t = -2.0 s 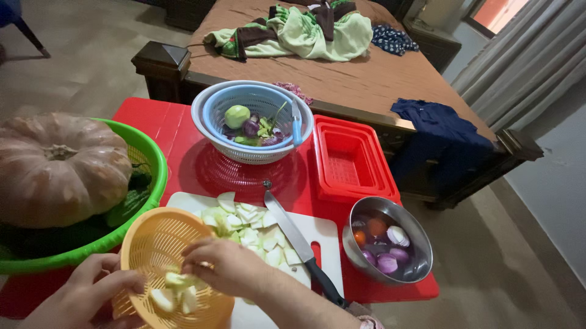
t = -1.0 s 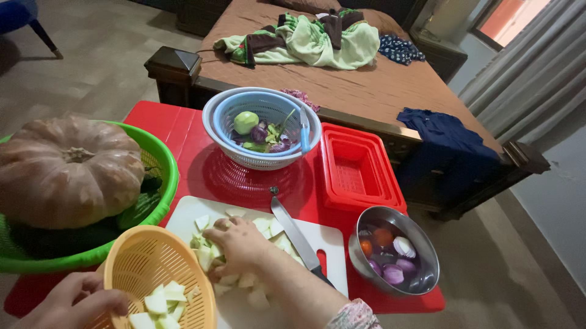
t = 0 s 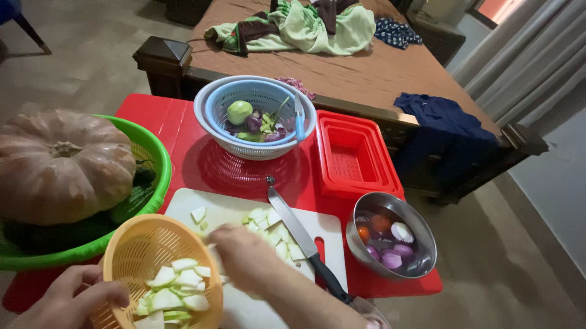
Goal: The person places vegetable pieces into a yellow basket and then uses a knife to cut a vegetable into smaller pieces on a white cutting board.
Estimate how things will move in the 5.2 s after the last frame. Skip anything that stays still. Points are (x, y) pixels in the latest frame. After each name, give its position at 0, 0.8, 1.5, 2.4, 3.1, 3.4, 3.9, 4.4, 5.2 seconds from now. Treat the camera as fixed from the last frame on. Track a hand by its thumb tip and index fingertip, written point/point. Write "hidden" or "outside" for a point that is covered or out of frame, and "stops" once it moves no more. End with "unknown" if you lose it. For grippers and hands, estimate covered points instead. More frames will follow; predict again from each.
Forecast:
black-handled kitchen knife: (306, 246) (318, 227) stops
chopped pale green vegetable pieces: (270, 236) (270, 236) (270, 236) (270, 236) (270, 236) (270, 236) (253, 253) (247, 253) (182, 291)
right hand: (223, 253)/(207, 247) (292, 264)/(314, 221) (301, 260)/(301, 257) (307, 268)/(304, 263) (308, 275)/(302, 268) (309, 232)/(308, 204) (245, 264)/(247, 204) (245, 277)/(234, 246) (175, 300)/(163, 260)

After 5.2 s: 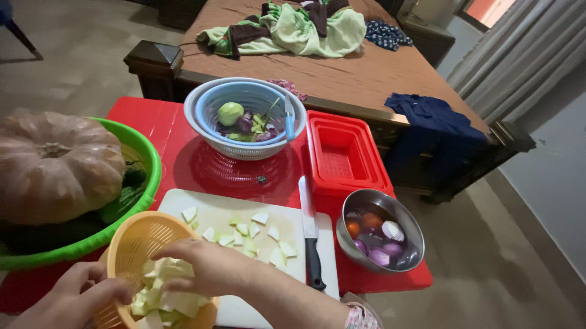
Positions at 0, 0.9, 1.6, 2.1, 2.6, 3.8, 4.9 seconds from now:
yellow plastic basket: (157, 272) (145, 276) (163, 270) (140, 276) (138, 284) (150, 288) (111, 296)
chopped pale green vegetable pieces: (169, 288) (187, 283) (168, 281) (135, 292) (139, 295) (153, 298) (117, 312)
left hand: (110, 326)/(125, 301) (91, 328)/(92, 295) (111, 314)/(101, 264) (89, 311)/(93, 258) outside/(89, 307) outside/(105, 313) outside/(68, 277)
right hand: (166, 299)/(154, 259) (258, 270)/(257, 222) (266, 287)/(271, 230) (257, 235)/(271, 213) (213, 300)/(201, 256) (219, 253)/(196, 234) (197, 240)/(203, 207)

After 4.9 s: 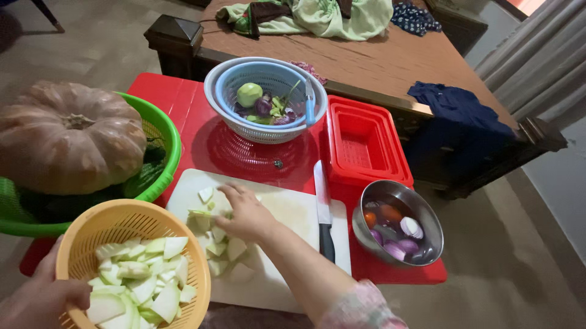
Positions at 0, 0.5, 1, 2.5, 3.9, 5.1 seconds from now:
yellow plastic basket: (134, 267) (128, 270) (124, 267) (168, 261) (183, 252) (180, 257)
chopped pale green vegetable pieces: (139, 281) (135, 284) (130, 280) (169, 272) (185, 261) (187, 266)
left hand: (89, 294)/(95, 247) (78, 299)/(70, 244) (72, 296)/(59, 244) (145, 318)/(123, 275) (167, 309)/(140, 262) (163, 312)/(141, 265)
right hand: (216, 220)/(222, 188) (203, 257)/(187, 234) (234, 246)/(232, 239) (241, 251)/(240, 246) (230, 240)/(232, 215) (241, 241)/(242, 236)

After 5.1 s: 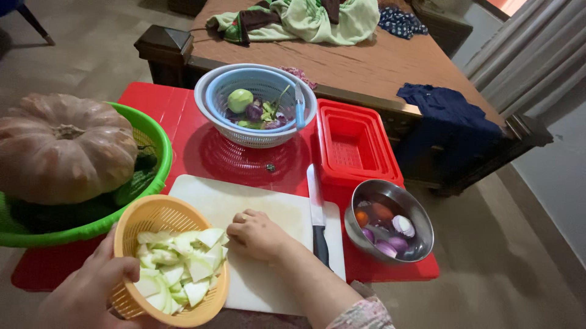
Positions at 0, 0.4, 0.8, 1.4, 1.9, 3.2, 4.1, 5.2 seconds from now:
yellow plastic basket: (171, 260) (194, 248) (197, 249) (193, 247) (196, 248) (195, 245) (222, 234) (233, 161)
black-handled kitchen knife: (317, 218) (317, 218) (317, 218) (317, 218) (317, 218) (317, 218) (317, 218) (309, 203)
chopped pale green vegetable pieces: (179, 269) (204, 252) (214, 251) (205, 256) (205, 254) (206, 249) (245, 231) (239, 164)
left hand: (156, 315)/(132, 269) (183, 305)/(155, 260) (181, 303)/(159, 257) (180, 305)/(159, 260) (184, 306)/(160, 261) (184, 300)/(159, 262) (196, 284)/(174, 266) (218, 202)/(195, 186)
right hand: (234, 243)/(234, 237) (281, 234)/(273, 221) (251, 261)/(253, 222) (270, 228)/(277, 227) (220, 225)/(221, 206) (239, 231)/(239, 210) (318, 220)/(314, 214) (298, 238)/(311, 208)

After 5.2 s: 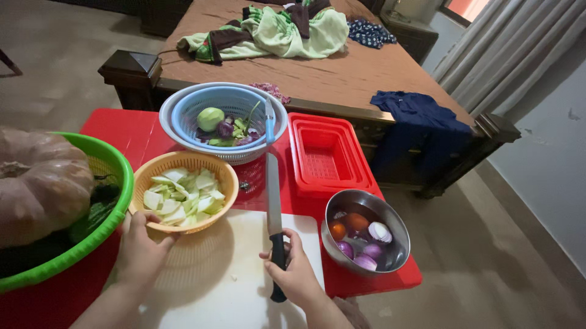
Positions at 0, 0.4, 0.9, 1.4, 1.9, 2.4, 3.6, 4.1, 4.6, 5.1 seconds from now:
yellow plastic basket: (183, 191) (161, 194) stops
black-handled kitchen knife: (275, 226) (272, 215) (250, 258) (246, 299) (263, 291) (268, 237) (205, 272) (206, 277) (202, 277) (239, 264)
chopped pale green vegetable pieces: (184, 196) (162, 199) stops
peeled round green gourd: (211, 119) (211, 119) (211, 119) (189, 219) (191, 198) (199, 310) (206, 280) (203, 282) (205, 292) (209, 294)
left hand: (180, 233)/(153, 217) (190, 259)/(155, 208) (190, 203)/(188, 196) (182, 232)/(189, 211) (205, 204)/(197, 185) (175, 328)/(217, 305) (188, 293)/(204, 270) (189, 316)/(227, 245) (194, 323)/(227, 258) (192, 313)/(208, 293)
right hand: (267, 264)/(280, 230) (263, 274)/(277, 237) (250, 311)/(261, 282) (249, 319)/(257, 294) (250, 316)/(255, 297) (271, 287)/(268, 271) (235, 307)/(244, 298) (236, 311)/(246, 299) (231, 305)/(238, 291) (265, 297)/(276, 288)

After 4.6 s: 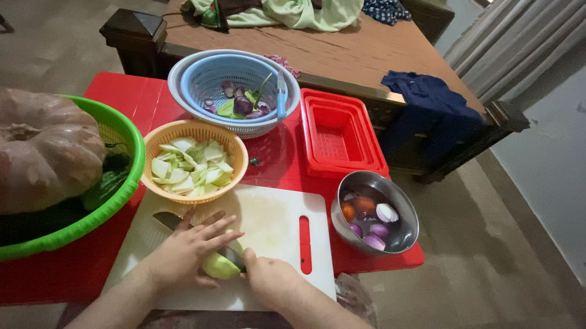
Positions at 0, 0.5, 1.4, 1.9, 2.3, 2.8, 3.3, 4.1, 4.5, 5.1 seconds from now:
black-handled kitchen knife: (220, 248) (256, 237) (244, 243) (228, 251) (229, 254) (221, 256) (231, 249) (235, 247) (228, 246) (224, 241)
peeled round green gourd: (223, 261) (225, 264) (215, 265) (210, 262) (210, 261) (210, 261) (207, 259) (212, 255) stops
left hand: (212, 290)/(244, 231) (210, 281)/(225, 263) (210, 276)/(216, 259) (195, 269)/(197, 227) (194, 299)/(185, 239) (189, 297)/(177, 244) (195, 284)/(198, 254) (216, 276)/(215, 245) (222, 263)/(221, 241) (222, 263)/(219, 241)
right hand: (247, 276)/(253, 263) (279, 269)/(290, 261) (270, 272)/(281, 265) (255, 270)/(266, 261) (249, 264)/(259, 258) (238, 279)/(240, 253) (246, 260)/(243, 254) (258, 280)/(267, 271) (254, 284)/(257, 272) (243, 288)/(252, 275)

